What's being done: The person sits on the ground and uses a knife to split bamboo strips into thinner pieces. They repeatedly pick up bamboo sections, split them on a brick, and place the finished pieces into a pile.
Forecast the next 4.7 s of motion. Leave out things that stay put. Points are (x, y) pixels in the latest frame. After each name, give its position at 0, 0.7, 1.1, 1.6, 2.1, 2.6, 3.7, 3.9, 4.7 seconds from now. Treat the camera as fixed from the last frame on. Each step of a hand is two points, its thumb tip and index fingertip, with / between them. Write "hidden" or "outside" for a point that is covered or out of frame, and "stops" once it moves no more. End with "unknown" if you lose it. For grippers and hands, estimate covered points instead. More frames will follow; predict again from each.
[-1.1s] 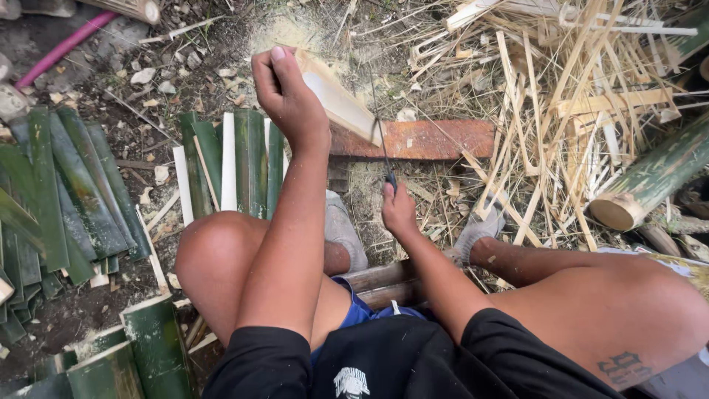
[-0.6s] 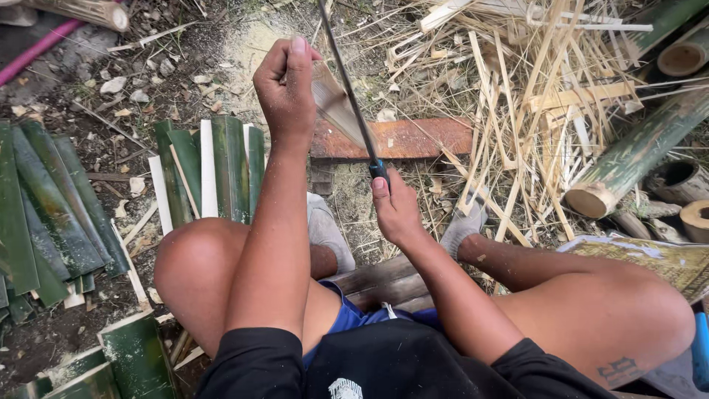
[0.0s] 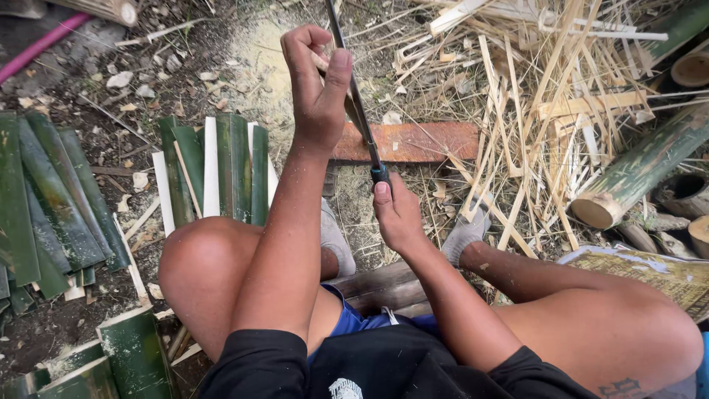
long knife with dark handle: (358, 105) (359, 99) (379, 127) (442, 197) (309, 131) (223, 159) (260, 169) (264, 156) (417, 138)
wide green bamboo slat: (342, 98) (318, 75) (329, 63) (355, 75) (242, 37) outside hidden hidden hidden
narrow bamboo strip with node: (175, 174) (175, 174) (175, 174) (175, 174) (175, 174) (175, 174) (143, 188) (114, 178) (332, 97)
left hand: (344, 59)/(327, 41) (341, 52)/(313, 61) (362, 45)/(323, 45) (390, 107)/(357, 94) (240, 105)/(193, 67) (25, 261)/outside (180, 249)/(159, 253) (173, 239)/(154, 240) (339, 53)/(327, 49)
right hand: (382, 188)/(382, 197) (370, 172)/(370, 183) (382, 186)/(380, 195) (449, 197)/(438, 210) (348, 183)/(352, 186) (306, 204)/(303, 207) (341, 209)/(331, 209) (334, 211)/(330, 205) (414, 196)/(424, 180)

